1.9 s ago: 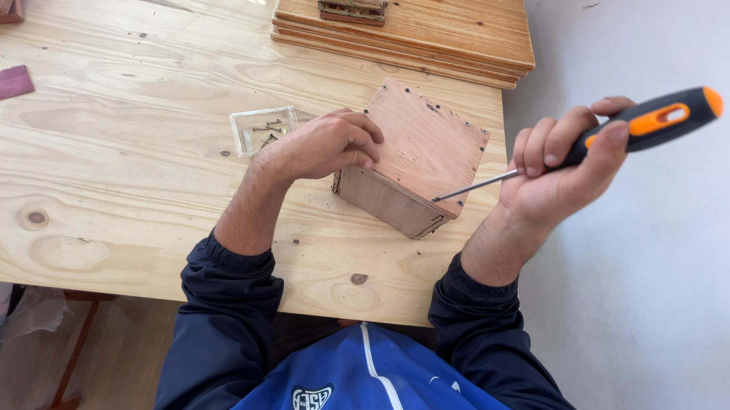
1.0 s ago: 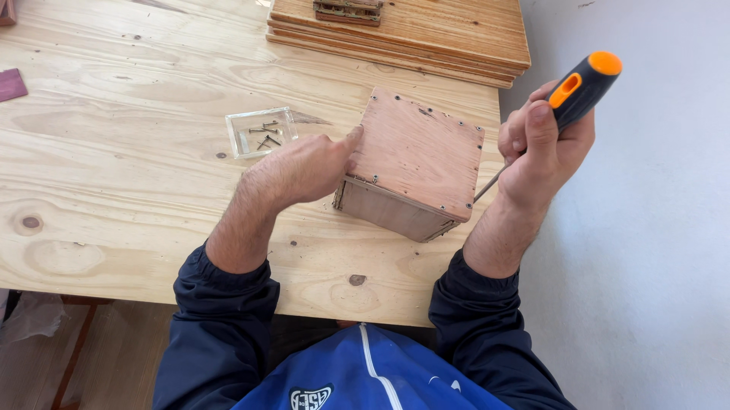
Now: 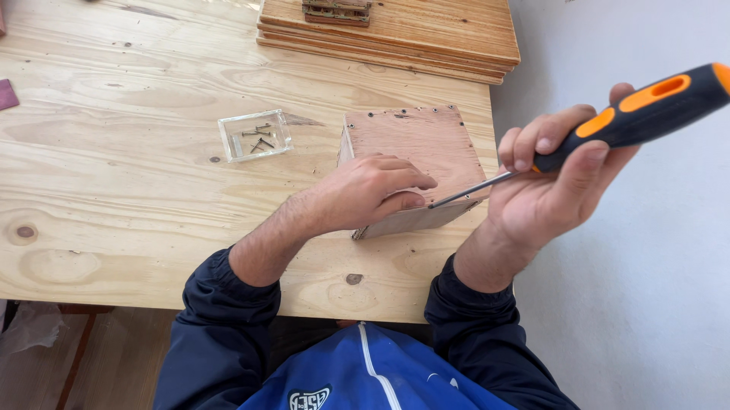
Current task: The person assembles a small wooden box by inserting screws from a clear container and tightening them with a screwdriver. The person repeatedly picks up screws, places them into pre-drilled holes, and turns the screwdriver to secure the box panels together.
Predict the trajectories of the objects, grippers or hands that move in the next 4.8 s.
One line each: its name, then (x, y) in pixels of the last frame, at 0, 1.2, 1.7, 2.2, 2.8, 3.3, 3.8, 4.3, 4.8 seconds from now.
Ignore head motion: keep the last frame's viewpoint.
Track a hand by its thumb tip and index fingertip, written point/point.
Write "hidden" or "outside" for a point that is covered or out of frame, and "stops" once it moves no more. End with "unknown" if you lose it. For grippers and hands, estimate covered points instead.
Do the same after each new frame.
black and orange screwdriver: (587, 141) (467, 101) (460, 115) (465, 100) (430, 83) (484, 102) (488, 142) (442, 79) (447, 107)
left hand: (422, 199)/(430, 189) (405, 197)/(407, 202) (413, 208)/(403, 200) (417, 211)/(404, 198) (408, 206)/(407, 207) (417, 214)/(403, 205) stops
right hand: (601, 147)/(617, 95) (443, 140)/(449, 85) (461, 147)/(420, 116) (439, 127)/(453, 111) (431, 37)/(437, 26) (498, 21)/(505, 14) (530, 101)/(498, 117) outside/(443, 12) (502, 26)/(467, 14)

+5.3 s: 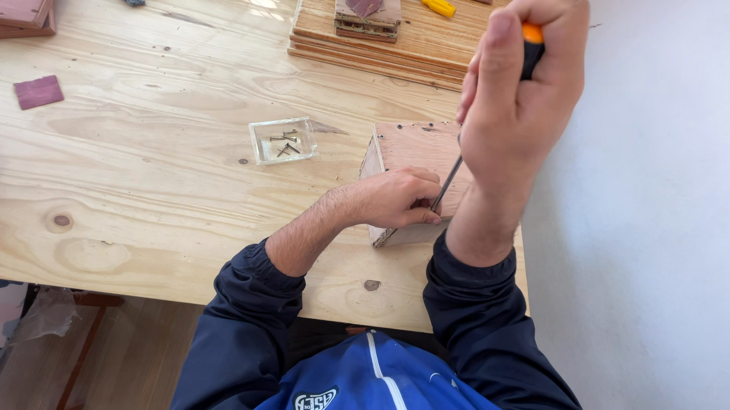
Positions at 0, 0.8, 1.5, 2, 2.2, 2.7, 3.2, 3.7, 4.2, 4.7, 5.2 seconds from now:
black and orange screwdriver: (493, 108) (502, 116) (504, 127) (512, 145) (484, 122) (523, 149) (490, 134) (502, 116) (471, 121) (473, 119) (482, 124)
right hand: (505, 19)/(495, 40) (547, 43)/(526, 49) (562, 70)/(527, 73) (590, 95)/(557, 115) (525, 65)/(496, 67) (587, 87)/(559, 110) (530, 48)/(528, 55) (502, 41)/(516, 33) (488, 114)/(447, 103) (500, 115)/(445, 110) (475, 118)/(473, 104)

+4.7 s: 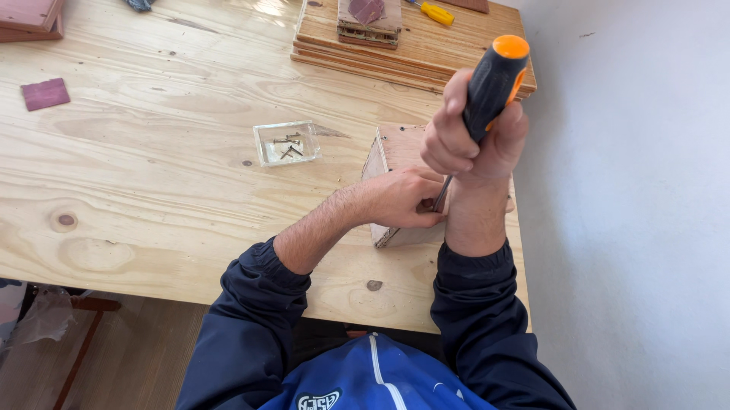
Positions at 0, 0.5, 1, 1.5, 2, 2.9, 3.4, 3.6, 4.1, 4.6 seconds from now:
black and orange screwdriver: (477, 121) (483, 126) (453, 114) (451, 119) (460, 122) (461, 116) (453, 130) (476, 128) (503, 123) (493, 115)
right hand: (502, 117)/(449, 112) (477, 120)/(475, 108) (445, 136)/(426, 130) (467, 138)/(424, 124) (449, 144)/(444, 133) (449, 130)/(442, 124) (447, 104)/(438, 83) (502, 107)/(505, 95) (536, 50)/(532, 51) (513, 48)/(506, 58)

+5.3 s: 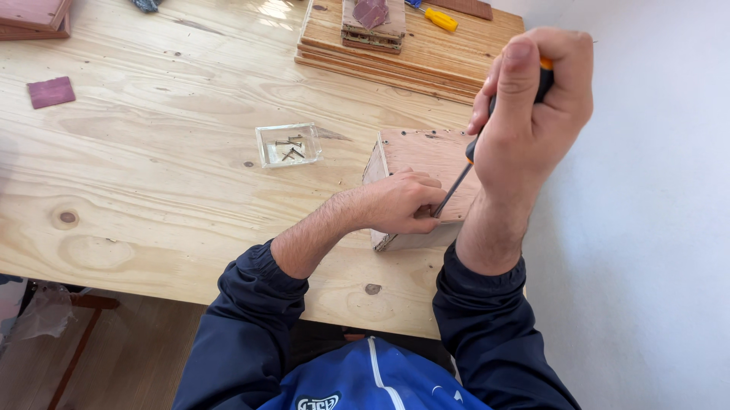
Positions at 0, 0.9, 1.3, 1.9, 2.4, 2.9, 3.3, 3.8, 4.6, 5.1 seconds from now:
black and orange screwdriver: (497, 128) (505, 124) (501, 130) (482, 136) (486, 148) (425, 156) (450, 116) (493, 127) (491, 123) (491, 120)
right hand: (529, 42)/(516, 62) (591, 88)/(565, 101) (532, 47)/(526, 56) (503, 78)/(491, 79) (550, 108)/(525, 125) (415, 116)/(398, 116) (461, 50)/(446, 57) (559, 68)/(534, 74) (541, 62)/(524, 65) (531, 54)/(522, 53)

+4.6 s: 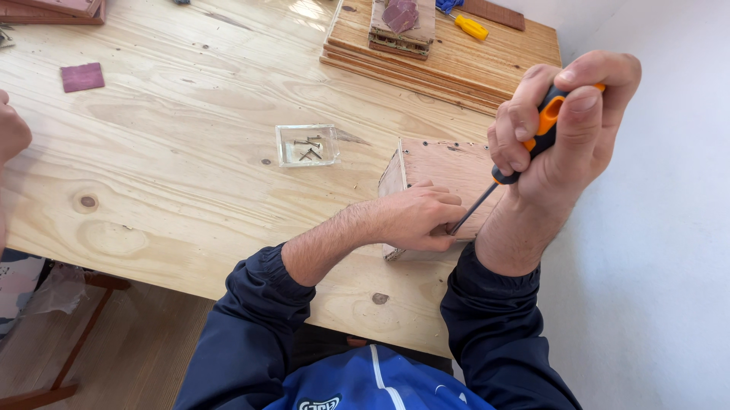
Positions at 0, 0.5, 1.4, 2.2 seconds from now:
black and orange screwdriver: (528, 150) (528, 148) (540, 153) (565, 198)
right hand: (592, 92)/(570, 92) (581, 83)/(568, 80) (593, 84)/(584, 85) (591, 178)/(630, 134)

